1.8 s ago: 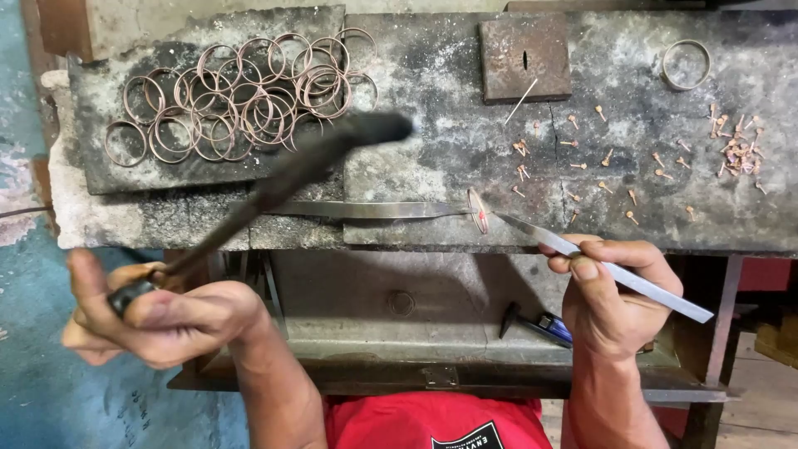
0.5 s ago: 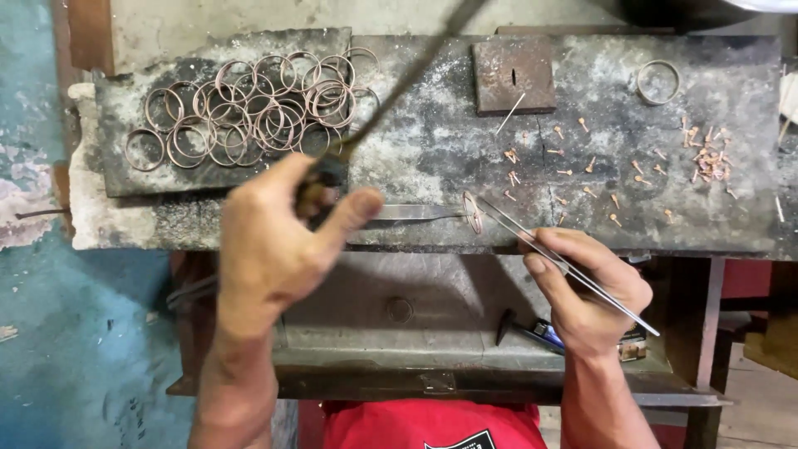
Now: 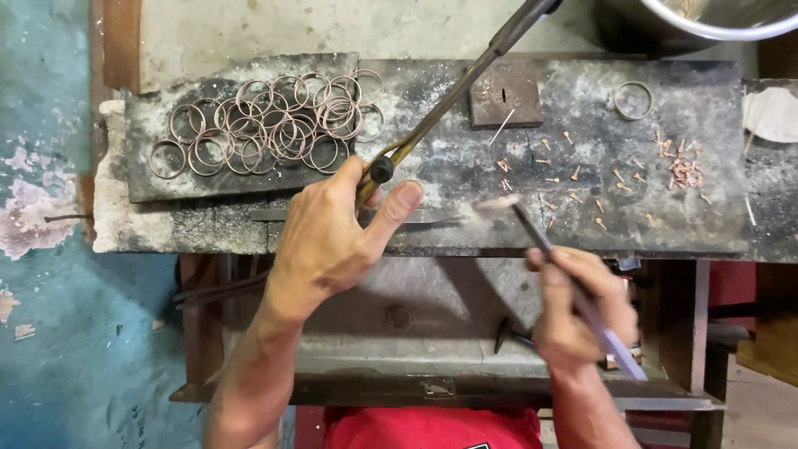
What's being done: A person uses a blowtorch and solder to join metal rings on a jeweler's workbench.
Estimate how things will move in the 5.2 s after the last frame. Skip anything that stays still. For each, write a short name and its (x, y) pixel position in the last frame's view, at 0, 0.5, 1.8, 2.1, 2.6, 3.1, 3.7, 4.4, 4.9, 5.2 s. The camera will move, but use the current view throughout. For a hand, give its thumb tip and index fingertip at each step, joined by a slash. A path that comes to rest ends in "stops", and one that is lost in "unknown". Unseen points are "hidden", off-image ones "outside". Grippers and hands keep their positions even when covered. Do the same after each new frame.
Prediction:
brass blowtorch: (443, 106) (445, 104) (447, 112) (449, 113) (424, 113) (280, 170) (323, 250) stops
steel tweezers: (579, 294) (540, 333) (570, 252) (569, 256) (607, 270) (601, 187) (571, 265) stops
copper ring: (497, 203) (470, 216) stops
thin solder wire: (500, 127) (500, 127) (500, 127) (500, 127) (500, 127) (500, 127) (480, 209) (478, 215) stops
left hand: (412, 191)/(375, 207) (409, 194)/(374, 208) (410, 201)/(374, 209) (410, 200)/(373, 211) (390, 217)/(361, 207) (214, 259)/(192, 237) (233, 280)/(209, 236) (229, 282)/(205, 226) stops
right hand: (552, 261)/(563, 259) (522, 314)/(526, 302) (543, 243)/(537, 233) (541, 246)/(536, 236) (580, 250)/(573, 239) (563, 161)/(570, 155) (559, 270)/(573, 261) (557, 273)/(568, 262) stops

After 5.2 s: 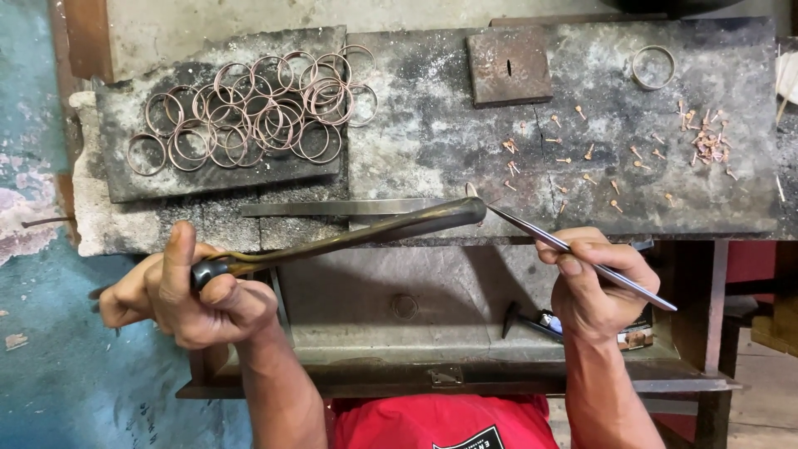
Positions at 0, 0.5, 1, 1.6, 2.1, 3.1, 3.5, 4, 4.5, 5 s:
brass blowtorch: (318, 246) (316, 246) (254, 196) (266, 197) (262, 202) (269, 208) (303, 243) (316, 245) stops
steel tweezers: (582, 258) (581, 258) (625, 164) (603, 274) (601, 255) (559, 265) (604, 262) (602, 248) (597, 257) (595, 255)
thin solder wire: (484, 205) (484, 206) (507, 109) stops
small copper pin: (510, 186) (510, 186) (510, 186) (508, 189) (481, 209) hidden hidden hidden hidden hidden
left hand: (214, 291)/(186, 230) (212, 290)/(184, 230) (160, 279)/(122, 228) (172, 278)/(133, 225) (169, 277)/(133, 223) (174, 277)/(144, 222) (189, 291)/(166, 231) (210, 291)/(186, 232) stops
right hand: (566, 264)/(579, 251) (562, 263)/(574, 251) (584, 140)/(590, 134) (575, 256)/(584, 250) (562, 254)/(570, 241) (556, 259)/(553, 250) (589, 262)/(601, 244) (585, 248)/(594, 234) (584, 256)/(594, 246) (582, 254)/(590, 243)

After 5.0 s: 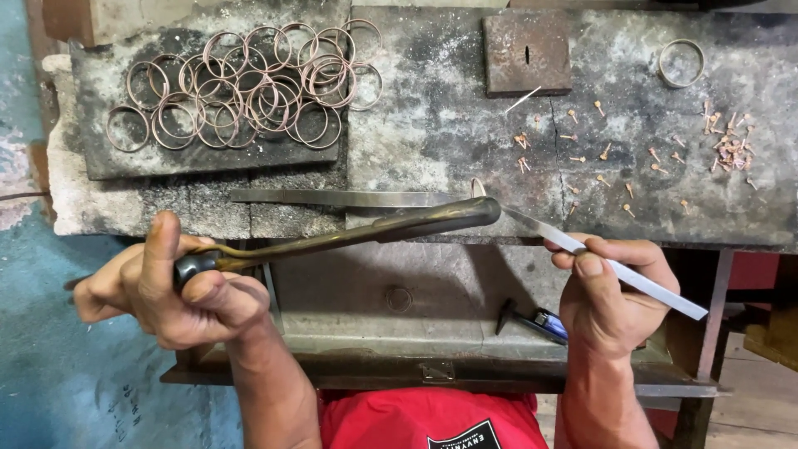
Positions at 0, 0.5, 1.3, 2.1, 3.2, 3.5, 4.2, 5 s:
brass blowtorch: (312, 242) (312, 242) (313, 243) (314, 245) (315, 244) (309, 238) (237, 181) (313, 248)
left hand: (197, 288)/(171, 220) (197, 286)/(169, 218) (196, 284)/(171, 218) (200, 283)/(169, 217) (200, 283)/(171, 216) (197, 279)/(161, 215) (139, 274)/(92, 218) (197, 291)/(174, 224)

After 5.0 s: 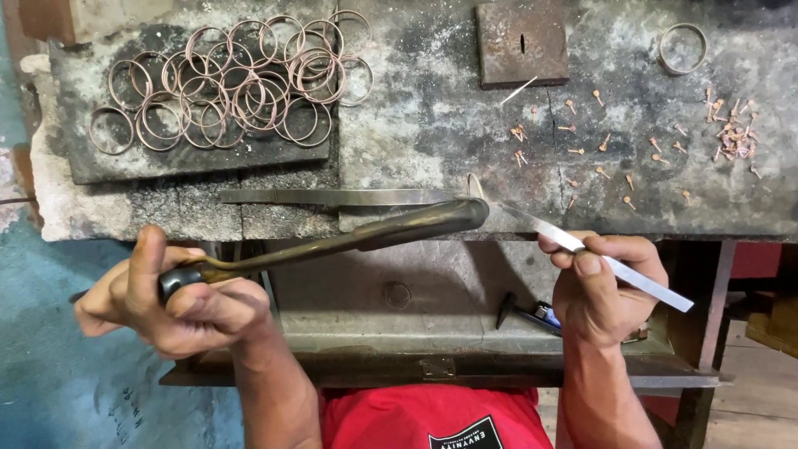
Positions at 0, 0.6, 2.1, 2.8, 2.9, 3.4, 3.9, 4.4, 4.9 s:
brass blowtorch: (303, 251) (306, 249) (312, 247) (309, 248) (309, 248) (290, 241) (272, 223) (265, 218) (247, 212)
steel tweezers: (596, 256) (595, 254) (594, 255) (593, 255) (593, 254) (594, 254) (597, 252) (604, 258) (764, 217)
copper ring: (476, 195) (476, 195) (476, 195) (476, 195) (476, 195) (476, 195) (476, 195) (476, 195) (665, 156)
left hand: (182, 301)/(157, 230) (188, 298)/(160, 229) (192, 295)/(165, 227) (188, 296)/(157, 227) (189, 296)/(159, 227) (165, 301)/(126, 237) (148, 288)/(124, 225) (143, 288)/(122, 228) (127, 289)/(111, 230)
right hand: (583, 260)/(597, 244) (584, 261)/(597, 245) (585, 258)/(598, 244) (584, 258)/(596, 244) (584, 258)/(596, 244) (585, 257)/(597, 243) (598, 255)/(597, 238) (601, 250)/(592, 236) (736, 167)/(732, 181)

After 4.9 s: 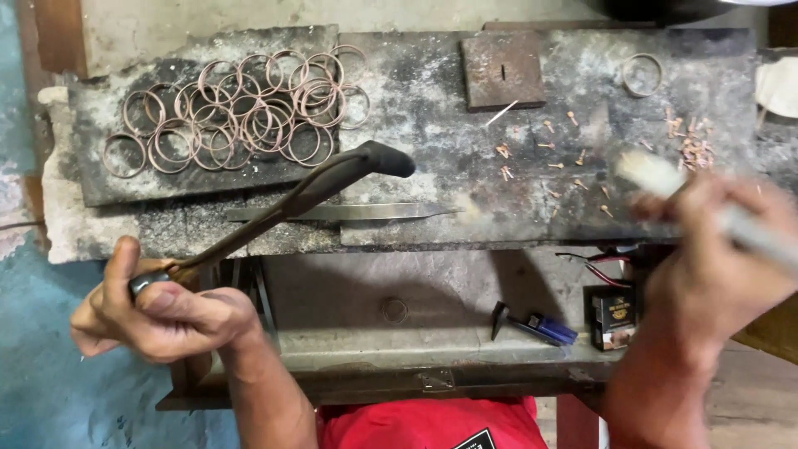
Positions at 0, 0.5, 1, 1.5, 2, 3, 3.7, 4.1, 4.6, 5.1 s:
brass blowtorch: (256, 226) (152, 189) (119, 180) (120, 178) (277, 147) (431, 95) (434, 100) (332, 89) (290, 213) (311, 258)
steel tweezers: (723, 217) (559, 208) (417, 118) (450, 98) (605, 242) (558, 250) (556, 253) (613, 207) (610, 212) (582, 258)
copper ring: hidden hidden (288, 99) (296, 97) (447, 190) (471, 198) (464, 204) stops
thin solder wire: (501, 114) (501, 114) (501, 114) (501, 114) (501, 114) (501, 114) (501, 114) (501, 114) (502, 144) (480, 203)
left hand: (147, 298)/(128, 244) (98, 288)/(73, 254) (75, 297)/(52, 275) (70, 296)/(44, 275) (218, 242)/(172, 214) (367, 191)/(358, 185) (368, 192)/(357, 188) (315, 212)/(254, 179) (181, 302)/(165, 255) (196, 305)/(173, 239)
right hand: (695, 174)/(693, 186) (507, 166)/(515, 145) (374, 112)/(379, 95) (398, 96)/(401, 79) (531, 234)/(532, 215) (572, 253)/(564, 238) (567, 255)/(557, 242) (597, 194)/(603, 182) (608, 215)/(614, 200) (577, 270)/(589, 256)

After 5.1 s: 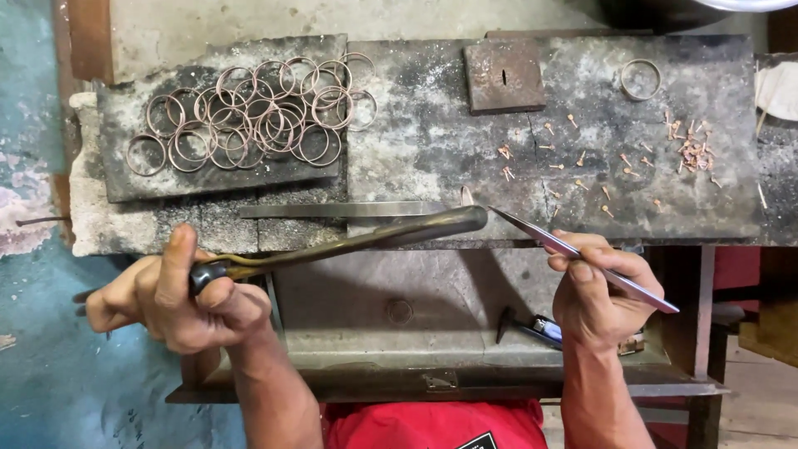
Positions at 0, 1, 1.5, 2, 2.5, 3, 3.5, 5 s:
brass blowtorch: (318, 252) (316, 246) (317, 244) (316, 242) (315, 243) (309, 237) (260, 203) (277, 216)
steel tweezers: (583, 258) (582, 259) (581, 258) (579, 258) (579, 260) (581, 256) (628, 142) (577, 269)
thin solder wire: (484, 206) (485, 208) (484, 209) (483, 210) (483, 212) (478, 208) (505, 113) (503, 115)
left hand: (208, 292)/(188, 231) (208, 288)/(187, 228) (211, 287)/(188, 224) (209, 284)/(185, 223) (208, 285)/(185, 221) (204, 283)/(179, 219) (161, 274)/(133, 218) (173, 273)/(148, 217)
right hand: (579, 270)/(591, 256) (577, 272)/(591, 256) (577, 272)/(589, 256) (576, 273)/(586, 257) (572, 271)/(581, 257) (573, 267)/(585, 251) (595, 127)/(602, 124) (573, 273)/(583, 250)

